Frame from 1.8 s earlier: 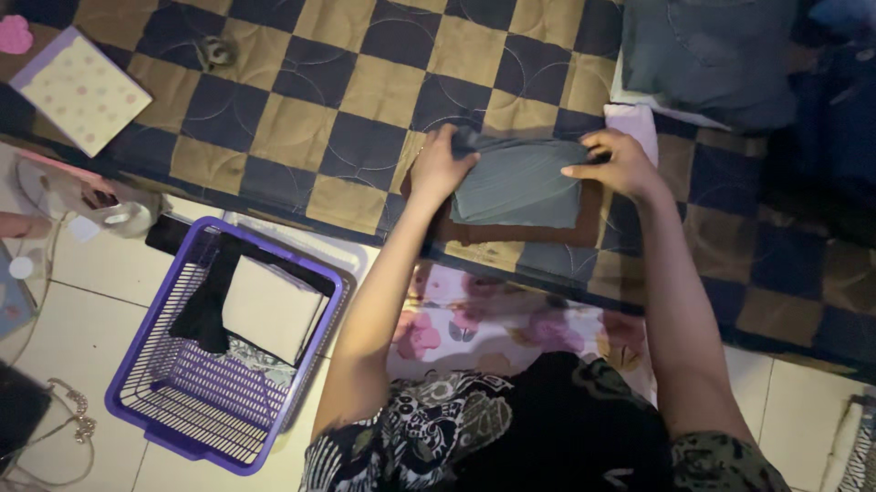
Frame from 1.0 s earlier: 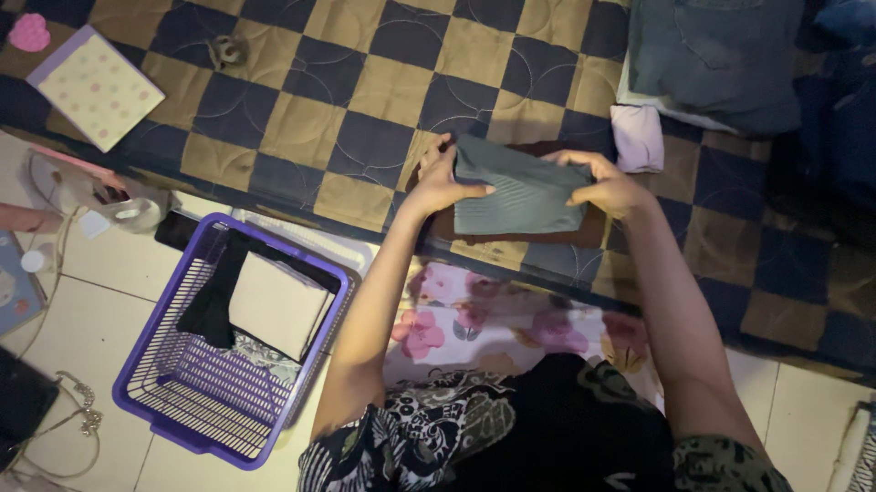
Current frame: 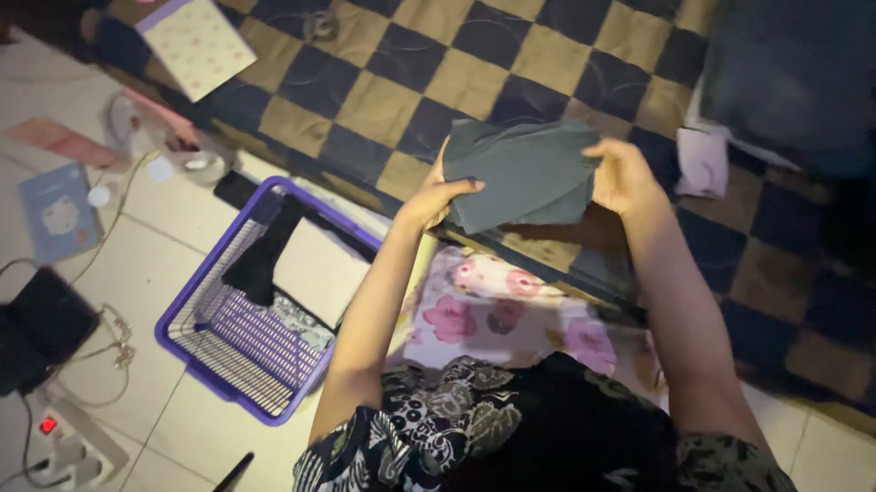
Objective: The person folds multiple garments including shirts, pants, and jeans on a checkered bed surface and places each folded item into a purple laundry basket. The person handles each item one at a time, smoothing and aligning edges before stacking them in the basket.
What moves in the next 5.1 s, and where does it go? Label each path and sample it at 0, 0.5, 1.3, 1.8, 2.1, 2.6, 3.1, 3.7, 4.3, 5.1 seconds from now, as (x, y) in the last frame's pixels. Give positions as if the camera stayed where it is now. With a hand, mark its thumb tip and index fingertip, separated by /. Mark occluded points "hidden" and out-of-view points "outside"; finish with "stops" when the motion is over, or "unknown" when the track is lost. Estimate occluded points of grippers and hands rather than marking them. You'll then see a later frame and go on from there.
folded gray garment: (520, 174) (397, 189) (262, 215) (261, 218) (248, 213) (260, 213) (251, 216) (249, 220) (264, 228) (264, 228)
left hand: (478, 190)/(463, 131) (376, 203)/(362, 160) (268, 247)/(242, 234) (270, 246)/(237, 244) (266, 236)/(252, 234) (309, 239)/(296, 218) (287, 236)/(269, 211) (291, 248)/(267, 231) (288, 259)/(243, 247) (374, 179)/(328, 146)
right hand: (586, 151)/(570, 142) (447, 173)/(445, 163) (305, 190)/(293, 168) (311, 194)/(302, 173) (301, 213)/(286, 202) (308, 225)/(293, 209) (292, 231)/(277, 212) (302, 215)/(289, 191) (325, 209)/(318, 177) (412, 116)/(411, 86)

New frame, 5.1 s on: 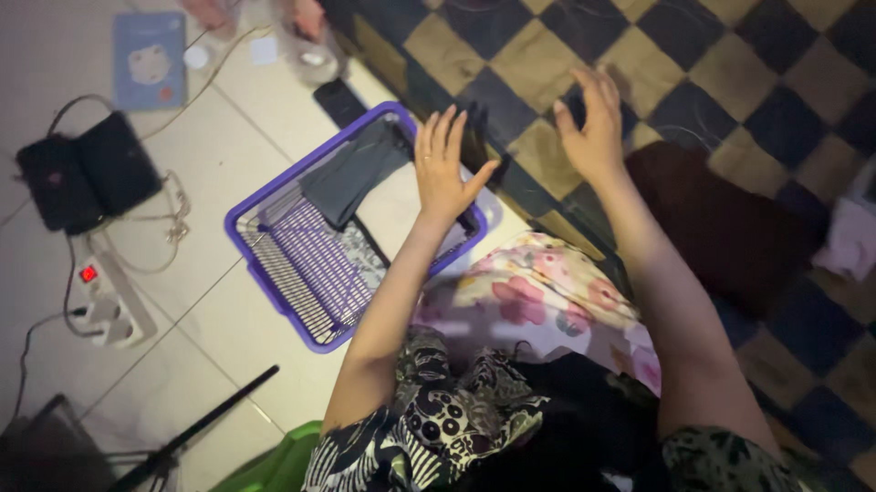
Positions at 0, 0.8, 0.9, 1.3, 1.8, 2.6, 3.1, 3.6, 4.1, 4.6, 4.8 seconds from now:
folded brown garment: (714, 225) (714, 225) (714, 225) (714, 225) (714, 225) (718, 235) (715, 225) (617, 165) (427, 183) (430, 191) (439, 189)
left hand: (496, 162)/(462, 113) (702, 209)/(712, 159) (699, 209)/(716, 164) (688, 214)/(693, 159) (633, 167)/(628, 133) (676, 226)/(656, 187) (652, 206)/(659, 186) (547, 151)/(543, 122) (370, 148)/(367, 137) (392, 151)/(385, 146) (390, 148)/(367, 143)
right hand: (560, 104)/(573, 71) (760, 170)/(764, 154) (713, 190)/(722, 163) (698, 199)/(709, 168) (776, 224)/(812, 205) (771, 246)/(786, 236) (792, 236)/(802, 222) (684, 182)/(687, 156) (474, 215)/(462, 205) (455, 230)/(456, 227) (480, 226)/(497, 198)

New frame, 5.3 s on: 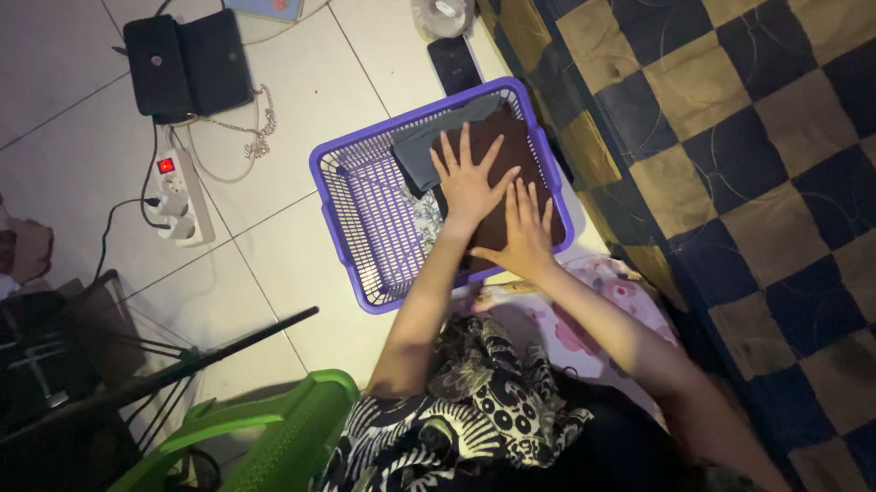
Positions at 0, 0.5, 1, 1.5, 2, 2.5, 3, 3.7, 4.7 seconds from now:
left hand: (515, 169)/(500, 135) (510, 163)/(496, 132) (515, 163)/(509, 133) (515, 164)/(507, 131) (494, 183)/(478, 152) (509, 181)/(495, 153) (593, 193)/(583, 150) outside outside
right hand: (474, 254)/(514, 184) (478, 249)/(510, 178) (472, 256)/(520, 197) (470, 252)/(515, 189) (475, 254)/(509, 188) (523, 258)/(552, 211) (669, 271)/(720, 243) outside outside

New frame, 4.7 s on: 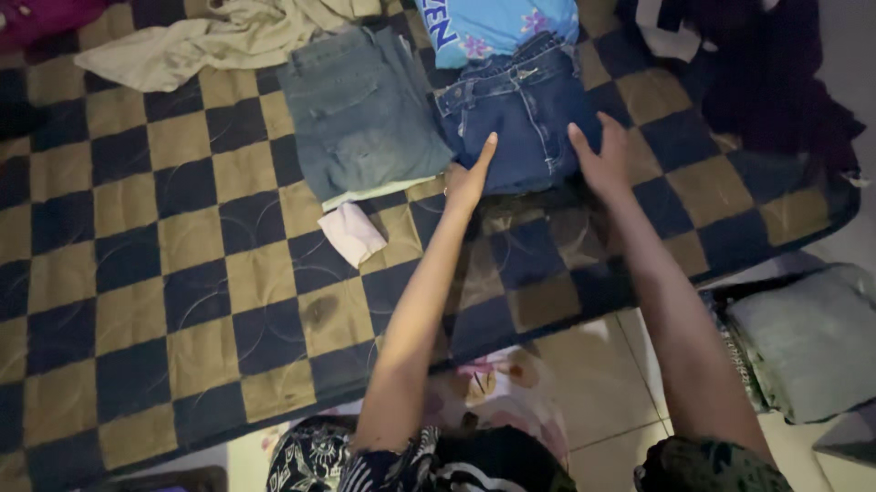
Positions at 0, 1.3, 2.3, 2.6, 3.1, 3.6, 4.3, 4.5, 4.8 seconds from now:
folded dark blue jeans: (520, 123) (523, 137) (530, 239) (520, 250) stops
left hand: (493, 140)/(449, 158) (486, 147)/(485, 153) (490, 243)/(477, 242) (478, 214)/(446, 187) (510, 201)/(504, 174) (506, 216)/(460, 171) (482, 289)/(456, 260) (483, 294)/(460, 268) (513, 289)/(489, 248)
right hand: (572, 129)/(601, 111) (569, 130)/(590, 139) (580, 243)/(579, 250) (571, 226)/(591, 199) (518, 203)/(517, 176) (524, 204)/(584, 151) (562, 284)/(599, 258) (565, 302)/(596, 279) (533, 302)/(549, 266)

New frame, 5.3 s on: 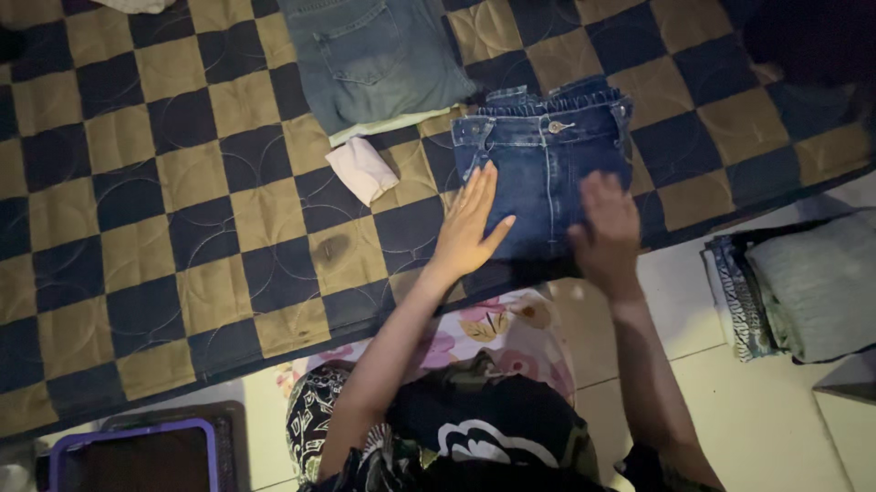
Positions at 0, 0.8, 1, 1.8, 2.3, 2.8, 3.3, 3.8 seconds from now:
folded dark blue jeans: (543, 175) (545, 181) (540, 179) (398, 177) (210, 281) outside outside outside
left hand: (512, 221)/(492, 171) (494, 186)/(497, 178) (486, 184)/(506, 185) (365, 215)/(373, 191) (208, 324)/(198, 295) outside outside outside
right hand: (568, 221)/(587, 178) (582, 186)/(587, 166) (581, 174)/(584, 165) (470, 144)/(449, 153) (286, 214)/(270, 234) (50, 373)/(53, 401) (45, 485)/outside (119, 443)/(150, 442)

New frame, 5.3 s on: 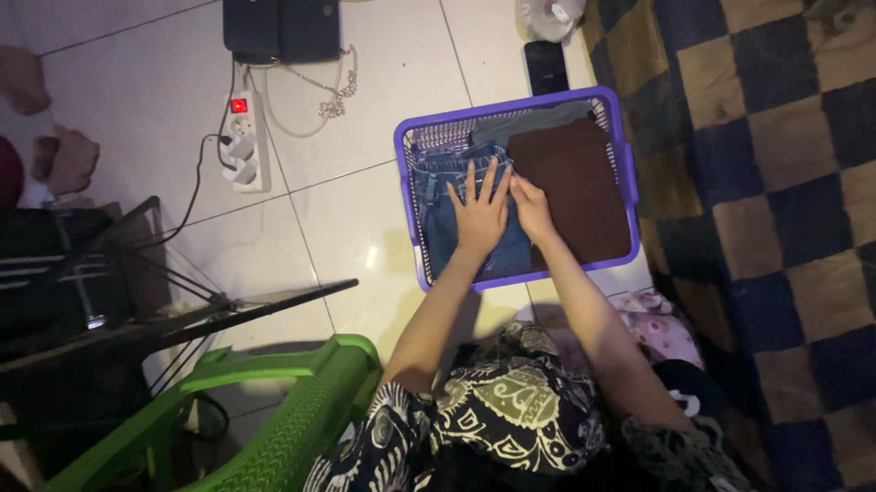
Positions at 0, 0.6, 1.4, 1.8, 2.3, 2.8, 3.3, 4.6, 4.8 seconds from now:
left hand: (506, 202)/(509, 169) (525, 194)/(523, 170) (522, 201)/(525, 167) (521, 213)/(511, 176) (519, 217)/(515, 179) (518, 244)/(511, 206) (569, 214)/(559, 174) outside outside
right hand: (512, 181)/(506, 172) (538, 182)/(541, 164) (540, 183)/(550, 155) (520, 200)/(534, 167) (513, 202)/(532, 167) (514, 227)/(529, 184) (607, 227)/(643, 187) outside outside

